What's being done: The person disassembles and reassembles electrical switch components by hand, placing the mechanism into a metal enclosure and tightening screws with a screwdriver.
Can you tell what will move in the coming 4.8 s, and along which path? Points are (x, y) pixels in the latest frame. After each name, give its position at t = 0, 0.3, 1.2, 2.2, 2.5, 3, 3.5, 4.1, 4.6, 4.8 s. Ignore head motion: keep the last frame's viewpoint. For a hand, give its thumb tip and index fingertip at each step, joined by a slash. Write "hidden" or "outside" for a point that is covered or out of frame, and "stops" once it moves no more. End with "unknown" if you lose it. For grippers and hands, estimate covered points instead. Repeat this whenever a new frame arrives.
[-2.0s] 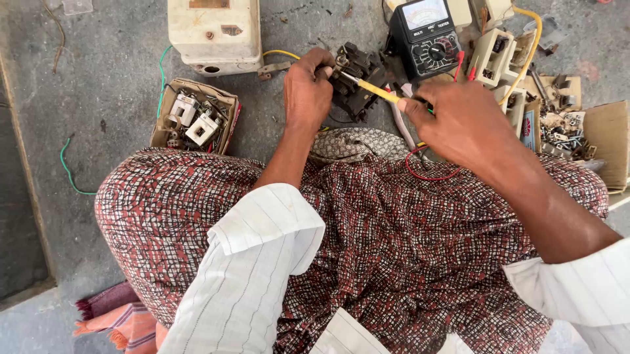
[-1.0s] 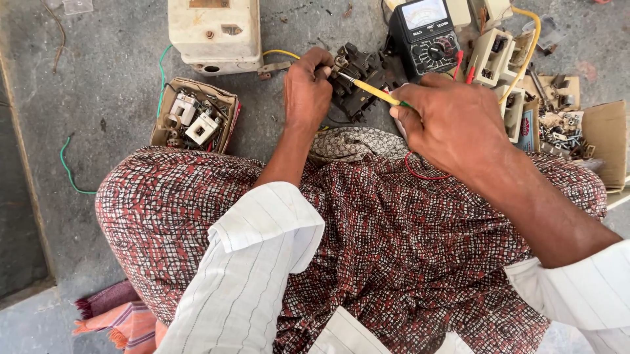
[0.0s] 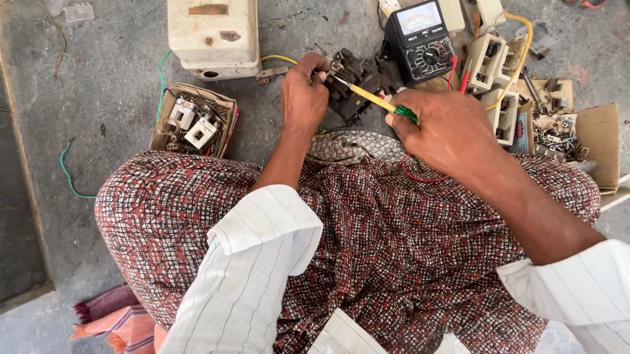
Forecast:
green and yellow screwdriver: (378, 100) (403, 79) (377, 80) stops
black contactor mechanism with red tab: (352, 85) (349, 83) (340, 83) (342, 81) (342, 83) (345, 79) outside outside stops
cream starter box with red and green buttons: (214, 28) (214, 28) (214, 28) (214, 28) (214, 28) (214, 28) (214, 28) outside stops
left hand: (319, 79)/(325, 68) (314, 75)/(316, 65) (304, 86)/(306, 85) (302, 94)/(310, 83) (300, 90)/(306, 89) (312, 79)/(316, 76) outside (259, 18)/outside (266, 22)/outside outside
right hand: (392, 120)/(394, 105) (412, 98)/(419, 89) (346, 135)/(361, 56) (353, 121)/(359, 54) (351, 121)/(360, 55) (341, 110)/(365, 49) (325, 26)/outside outside (297, 52)/(303, 46) (279, 65)/(281, 38)

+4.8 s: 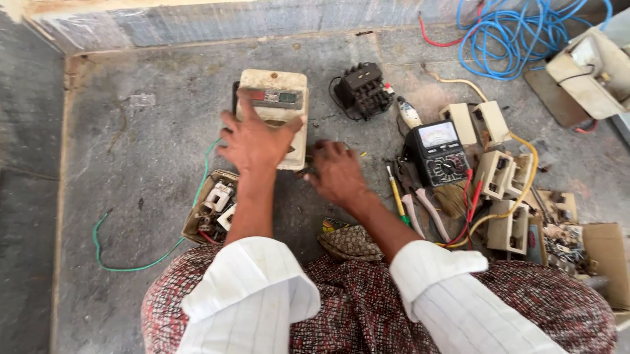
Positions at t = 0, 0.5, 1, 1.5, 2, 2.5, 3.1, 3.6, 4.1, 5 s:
cream starter box with red and green buttons: (272, 118) (284, 105) stops
cream enclosure cover with dial meter: (591, 74) (591, 74) (591, 74) (602, 81) (586, 90) (574, 99) (531, 62) (531, 50) (464, 61) (472, 87)
dark metal enclosure base: (558, 98) (558, 98) (558, 98) (558, 98) hidden hidden (551, 123) (561, 110) (569, 125) (586, 139)
small black terminal block with blue wire: hidden hidden hidden hidden hidden hidden hidden hidden (528, 110) (534, 134)
left hand: (302, 124)/(242, 88) (357, 155)/(358, 131) (452, 151)/(458, 123) (547, 129)/(543, 110) (570, 115)/(546, 105) (566, 104)/(543, 110) (520, 76)/(511, 78) (507, 58)/(506, 60) (436, 70)/(435, 71) (447, 94)/(446, 98)
right hand: (311, 176)/(315, 153) (342, 169)/(348, 154) (460, 154)/(466, 132) (579, 108)/(621, 78) (574, 113)/(581, 100) (566, 128)/(579, 114) (591, 127)/(592, 132) (590, 133)/(604, 128) (617, 160)/outside outside

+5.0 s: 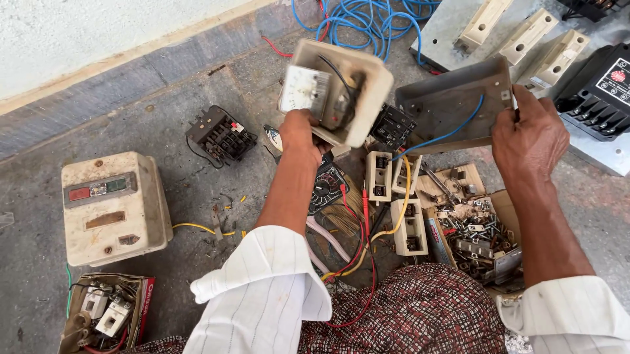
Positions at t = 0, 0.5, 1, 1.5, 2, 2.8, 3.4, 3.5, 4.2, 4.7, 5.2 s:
cream enclosure cover with dial meter: (337, 93) (329, 83) (353, 101) (351, 110) (333, 101) (348, 103) stops
dark metal enclosure base: (455, 106) (471, 115) (508, 101) (477, 100) (428, 120) (314, 163) (237, 207) (237, 203) (253, 191) (250, 224) (238, 209)
left hand: (308, 114)/(313, 115) (309, 106)/(315, 107) (330, 119)/(330, 123) (335, 126)/(303, 118) (324, 110)/(332, 118) (260, 175)/(262, 119) (227, 213)/(219, 188) (245, 222)/(234, 197) (204, 242)/(198, 231) (202, 218)/(204, 205) (202, 228)/(204, 224)
right hand: (514, 114)/(513, 90) (538, 119)/(541, 98) (575, 113)/(575, 89) (564, 113)/(559, 81) (511, 121)/(512, 101) (349, 187)/(360, 137) (278, 229)/(266, 189) (277, 229)/(265, 188) (280, 211)/(294, 188) (277, 199)/(291, 177) (273, 172)/(263, 161)

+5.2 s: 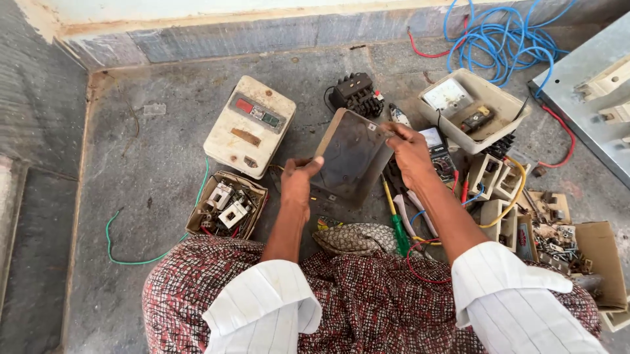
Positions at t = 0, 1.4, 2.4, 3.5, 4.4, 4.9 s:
black contactor mechanism with red tab: (356, 95) (356, 95) (373, 79) (377, 137) (359, 167) (357, 168)
dark metal enclosure base: (349, 157) (349, 170) (351, 169) stops
left hand: (319, 159)/(311, 160) (329, 175)/(330, 175) (337, 162)/(312, 164) (352, 144)/(344, 128) (360, 143)/(343, 139) (356, 159)/(340, 135)
right hand: (387, 139)/(381, 127) (375, 134)/(371, 126) (369, 113)/(405, 61) (375, 152)/(414, 120) (358, 152)/(372, 137) (361, 167)/(370, 138)

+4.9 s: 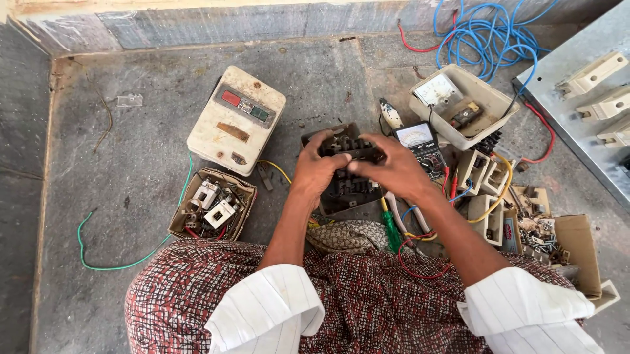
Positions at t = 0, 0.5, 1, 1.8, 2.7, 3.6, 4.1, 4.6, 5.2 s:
green and yellow screwdriver: (386, 211) (386, 211) (389, 207) (407, 178) (413, 174) (392, 175) (383, 173) (381, 174) (399, 167)
black contactor mechanism with red tab: (348, 167) (350, 161) (347, 160) (342, 159) (341, 155) stops
left hand: (348, 159)/(330, 133) (345, 161)/(325, 124) (338, 161)/(324, 121) (321, 153)/(318, 121) (325, 145)/(307, 122) (325, 142)/(295, 124) (324, 141)/(296, 124) (326, 141)/(298, 124) (331, 143)/(304, 125)
right hand: (354, 167)/(362, 137) (392, 180)/(388, 169) (385, 215)/(400, 203) (419, 189)/(420, 177) (423, 164)/(434, 155) (393, 172)/(402, 160) (378, 175)/(391, 158) (382, 176)/(385, 158) (406, 162)/(416, 138)

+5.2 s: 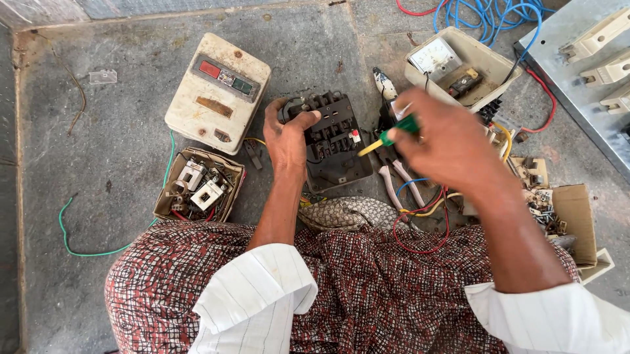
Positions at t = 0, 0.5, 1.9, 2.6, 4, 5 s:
green and yellow screwdriver: (384, 140) (414, 158) (395, 159) (395, 161) (377, 179) (378, 180)
black contactor mechanism with red tab: (327, 128) (338, 146) (331, 158) stops
left hand: (314, 117)/(286, 99) (325, 126)/(307, 110) (303, 138)/(287, 127) (318, 161)/(318, 132) (314, 161)/(340, 135) (319, 164)/(344, 137)
right hand: (393, 134)/(403, 108) (379, 130)/(374, 112) (323, 159)/(347, 124) (325, 152)/(346, 129) (361, 175)/(366, 150) (366, 175)/(369, 146)

